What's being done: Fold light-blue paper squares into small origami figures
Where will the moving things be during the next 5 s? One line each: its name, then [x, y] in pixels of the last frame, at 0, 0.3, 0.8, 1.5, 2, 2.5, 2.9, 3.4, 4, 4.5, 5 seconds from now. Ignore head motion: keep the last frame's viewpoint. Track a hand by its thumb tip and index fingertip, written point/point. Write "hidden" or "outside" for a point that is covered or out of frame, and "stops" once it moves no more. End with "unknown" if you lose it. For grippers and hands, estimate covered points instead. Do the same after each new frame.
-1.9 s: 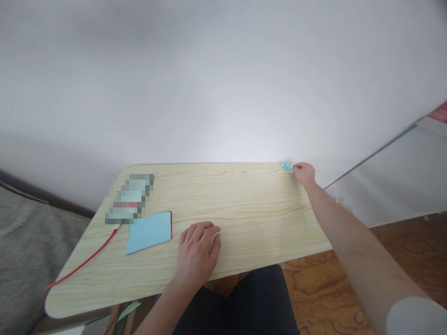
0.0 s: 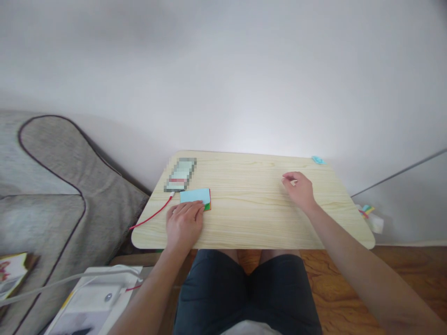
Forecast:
light-blue paper square: [196, 196] [196, 199] [203, 199] [255, 224] [256, 226] [252, 225] [251, 227] [249, 231] [249, 234] [256, 236] [257, 217]
left hand: [203, 209]/[205, 208] [204, 208]/[205, 209] [207, 207]/[210, 204] [254, 240]/[257, 231] [241, 234]/[247, 232] [241, 235]/[248, 232] [242, 238]/[248, 238] [240, 233]/[245, 234] [245, 245]/[246, 242] [245, 241]/[248, 240] [252, 215]/[250, 213]
right hand: [285, 179]/[284, 177] [283, 192]/[282, 190] [259, 209]/[255, 205] [268, 231]/[262, 230] [273, 232]/[266, 230] [264, 230]/[259, 228] [257, 230]/[249, 229] [251, 232]/[246, 231] [247, 232]/[245, 225] [255, 240]/[249, 229] [261, 213]/[258, 208]

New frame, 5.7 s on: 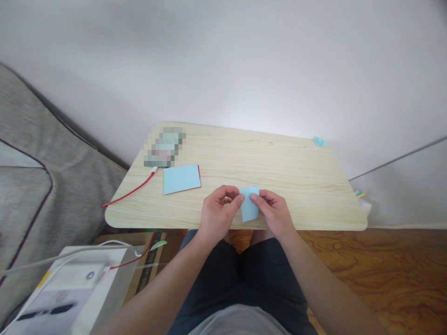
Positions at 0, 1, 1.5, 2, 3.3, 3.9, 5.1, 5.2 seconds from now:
light-blue paper square: [249, 203] [254, 219] [256, 225] [255, 224] [245, 209] [241, 204] [247, 216] [247, 218]
left hand: [244, 197]/[241, 195] [247, 207]/[243, 204] [248, 211]/[244, 207] [248, 210]/[244, 205] [236, 199]/[231, 194] [231, 196]/[227, 193] [241, 203]/[237, 202] [242, 205]/[238, 203]
right hand: [252, 197]/[248, 196] [261, 203]/[258, 203] [262, 206]/[264, 211] [262, 204]/[262, 209] [254, 214]/[255, 233] [251, 217]/[246, 230] [256, 205]/[252, 208] [258, 202]/[253, 206]

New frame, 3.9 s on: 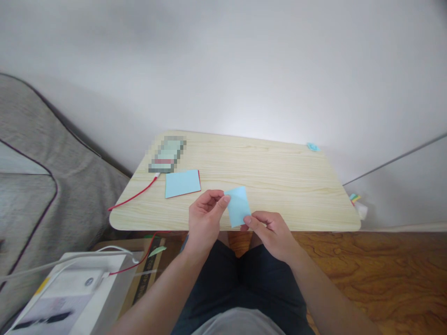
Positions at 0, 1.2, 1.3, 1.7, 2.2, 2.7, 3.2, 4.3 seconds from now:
light-blue paper square: [238, 206] [243, 217] [244, 219] [244, 219] [242, 220] [242, 211] [245, 201] [243, 214]
left hand: [229, 198]/[225, 195] [238, 205]/[235, 204] [239, 206]/[236, 205] [241, 207]/[237, 205] [240, 206]/[237, 204] [237, 200]/[233, 198] [241, 211]/[239, 202] [240, 213]/[239, 201]
right hand: [247, 218]/[243, 230] [252, 206]/[248, 210] [254, 203]/[250, 207] [255, 203]/[250, 209] [254, 204]/[251, 213] [249, 209]/[249, 211] [258, 213]/[251, 207] [254, 219]/[253, 215]

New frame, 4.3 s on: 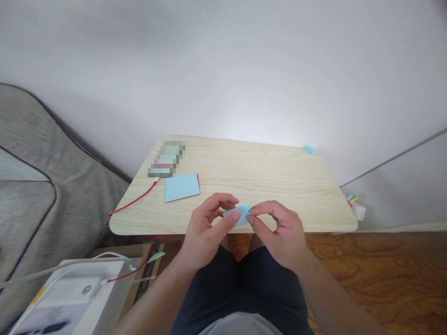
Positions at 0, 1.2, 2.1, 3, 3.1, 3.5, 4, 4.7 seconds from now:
light-blue paper square: [241, 215] [240, 220] [241, 221] [240, 214] [238, 211] [238, 206] [243, 199] [242, 208]
left hand: [238, 214]/[237, 203] [236, 214]/[237, 210] [239, 215]/[240, 212] [237, 205]/[234, 203] [235, 204]/[232, 200] [235, 199]/[233, 197] [238, 205]/[237, 198] [232, 213]/[237, 213]
right hand: [252, 220]/[251, 216] [250, 219]/[248, 213] [253, 216]/[251, 216] [246, 214]/[248, 224] [245, 215]/[244, 220] [243, 215]/[240, 221] [247, 209]/[241, 212] [248, 219]/[244, 211]

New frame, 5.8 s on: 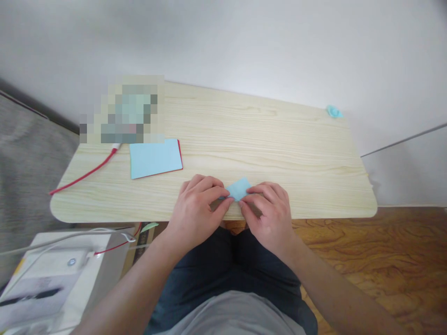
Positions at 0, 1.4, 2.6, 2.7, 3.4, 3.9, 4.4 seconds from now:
left hand: [229, 200]/[230, 198] [231, 195]/[230, 191] [230, 194]/[229, 195] [231, 194]/[230, 195] [226, 194]/[229, 195] [222, 195]/[230, 196] [221, 195]/[231, 196]
right hand: [244, 204]/[243, 203] [241, 200]/[242, 201] [242, 201]/[237, 195] [242, 201]/[237, 194] [238, 200]/[236, 197] [240, 199]/[237, 196] [245, 200]/[242, 189]

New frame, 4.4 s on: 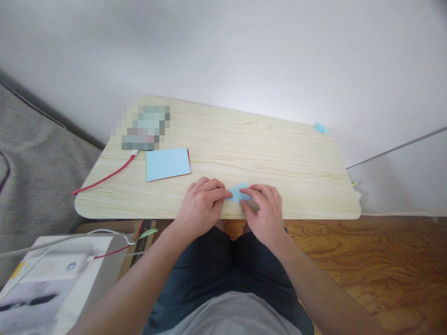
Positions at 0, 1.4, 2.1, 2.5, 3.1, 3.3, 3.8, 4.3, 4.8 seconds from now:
light-blue paper square: [238, 193] [235, 203] [235, 202] [233, 201] [235, 202] [234, 201] [235, 201] [237, 202] [239, 203]
left hand: [224, 196]/[233, 198] [233, 208]/[235, 208] [232, 207]/[234, 209] [233, 210]/[234, 208] [233, 210]/[235, 209] [231, 212]/[236, 209] [230, 213]/[236, 208] [232, 212]/[239, 204] [232, 212]/[240, 206]
right hand: [245, 201]/[242, 192] [242, 206]/[241, 206] [241, 203]/[242, 205] [241, 204]/[243, 204] [243, 207]/[241, 204] [243, 207]/[242, 205] [241, 210]/[242, 204] [242, 214]/[242, 205] [244, 223]/[245, 207]

